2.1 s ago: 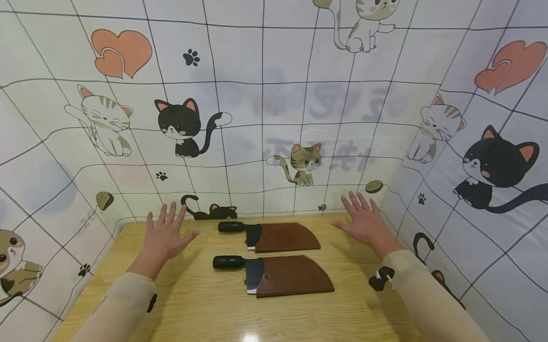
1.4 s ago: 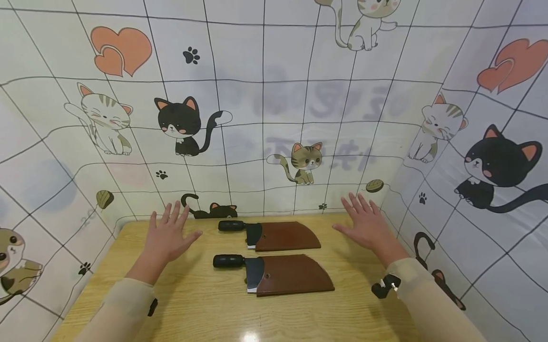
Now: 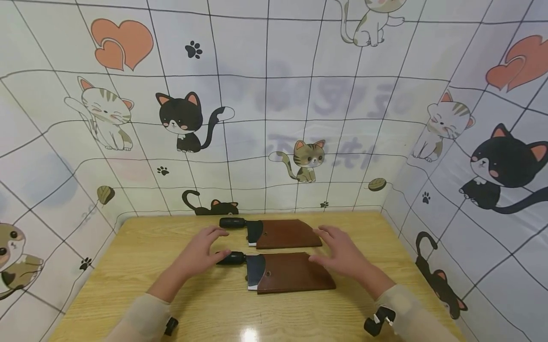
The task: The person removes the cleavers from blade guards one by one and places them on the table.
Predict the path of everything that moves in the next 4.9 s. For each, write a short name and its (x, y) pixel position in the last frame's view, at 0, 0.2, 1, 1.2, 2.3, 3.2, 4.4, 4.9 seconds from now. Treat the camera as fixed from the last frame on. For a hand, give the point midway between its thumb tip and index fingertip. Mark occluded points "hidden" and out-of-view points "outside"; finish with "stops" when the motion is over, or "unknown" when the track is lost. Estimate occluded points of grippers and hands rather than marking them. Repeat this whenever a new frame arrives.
brown leather blade guard: (294, 272) (294, 272) (294, 272) (294, 272) (280, 275) (280, 273) (284, 269) (284, 266)
left hand: (233, 243) (236, 245) (245, 254) (246, 255) (245, 259) (246, 259) (246, 254) (245, 251)
right hand: (315, 244) (309, 248) (287, 262) (283, 264) (272, 274) (272, 272) (274, 268) (274, 265)

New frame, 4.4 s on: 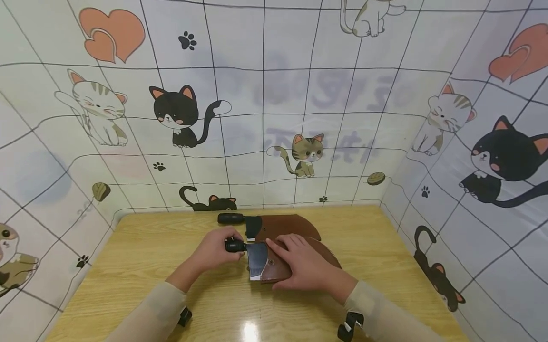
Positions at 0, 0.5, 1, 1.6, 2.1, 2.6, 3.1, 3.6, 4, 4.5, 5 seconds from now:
black-handled cleaver: (257, 256) (256, 254) (257, 254) (257, 255) (253, 254) (252, 253) (252, 252) (251, 252) (250, 253) (246, 254) (242, 255)
brown leather blade guard: (283, 267) (282, 265) (284, 266) (286, 266) (295, 263) stops
left hand: (245, 250) (244, 247) (245, 247) (245, 248) (239, 246) (239, 244) (239, 243) (238, 243) (236, 244) (232, 244) (228, 244)
right hand: (273, 264) (272, 261) (273, 262) (274, 263) (285, 259) stops

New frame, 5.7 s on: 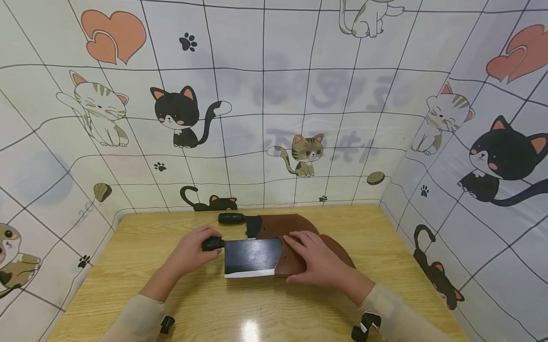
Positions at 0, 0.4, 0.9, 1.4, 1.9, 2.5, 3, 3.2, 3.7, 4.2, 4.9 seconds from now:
black-handled cleaver: (238, 255) (236, 255) (234, 257) (231, 257) (229, 257) (225, 257) (222, 260) (221, 261) (222, 266) stops
brown leather blade guard: (297, 262) (300, 261) (300, 261) (304, 262) (309, 263) (314, 262) stops
left hand: (224, 245) (221, 246) (219, 246) (217, 247) (214, 246) (209, 248) (206, 250) (206, 252) (206, 256) stops
right hand: (289, 258) (290, 258) (290, 259) (293, 260) (297, 259) (303, 258) (306, 260) (307, 261) (307, 264) stops

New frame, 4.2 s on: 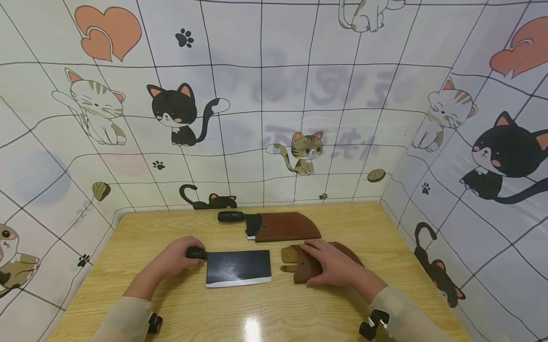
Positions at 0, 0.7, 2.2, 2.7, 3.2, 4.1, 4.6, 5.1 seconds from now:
brown leather blade guard: (287, 226) (287, 226) (287, 226) (287, 226) (271, 230) (272, 230) (271, 230) (273, 225)
left hand: (206, 257) (207, 259) (232, 222) (241, 216) (244, 215) (248, 215) stops
right hand: (306, 264) (305, 265) (289, 234) (276, 227) (268, 228) (265, 228) (263, 227) (265, 222)

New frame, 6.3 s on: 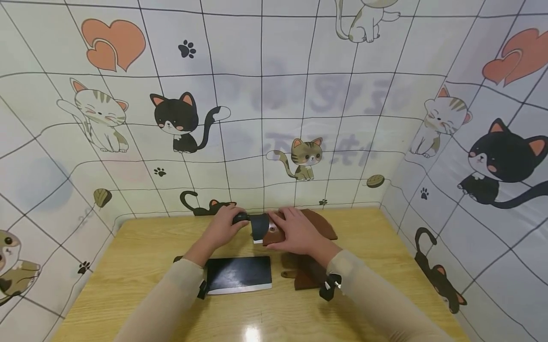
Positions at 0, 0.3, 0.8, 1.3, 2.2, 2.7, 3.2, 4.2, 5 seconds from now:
black-handled cleaver: (259, 226) (260, 226) (259, 225) (258, 226) (257, 226) (254, 226) (254, 226) (251, 228) (245, 227)
brown leather blade guard: (279, 234) (280, 233) (279, 233) (279, 234) (281, 235) (285, 234) (286, 234) (289, 234) (292, 233)
left hand: (251, 219) (252, 219) (250, 218) (249, 218) (248, 218) (244, 217) (243, 216) (239, 219) (233, 218)
right hand: (271, 230) (271, 230) (271, 230) (270, 231) (272, 232) (277, 231) (278, 231) (279, 233) (283, 232)

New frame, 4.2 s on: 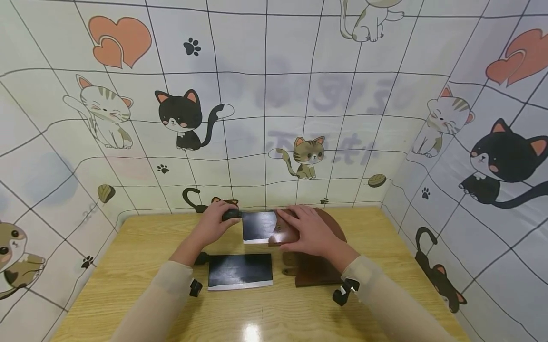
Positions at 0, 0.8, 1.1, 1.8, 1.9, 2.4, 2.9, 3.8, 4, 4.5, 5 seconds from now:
black-handled cleaver: (253, 225) (247, 225) (245, 225) (246, 227) (246, 227) (245, 226) (245, 226) (243, 225) stops
brown leather blade guard: (290, 232) (293, 231) (295, 231) (298, 233) (298, 233) (300, 232) (301, 231) (303, 231) stops
left hand: (241, 216) (235, 216) (234, 216) (235, 217) (234, 217) (232, 216) (232, 216) (230, 216) stops
right hand: (281, 230) (285, 230) (287, 229) (291, 231) (292, 230) (293, 230) (294, 230) (295, 228) stops

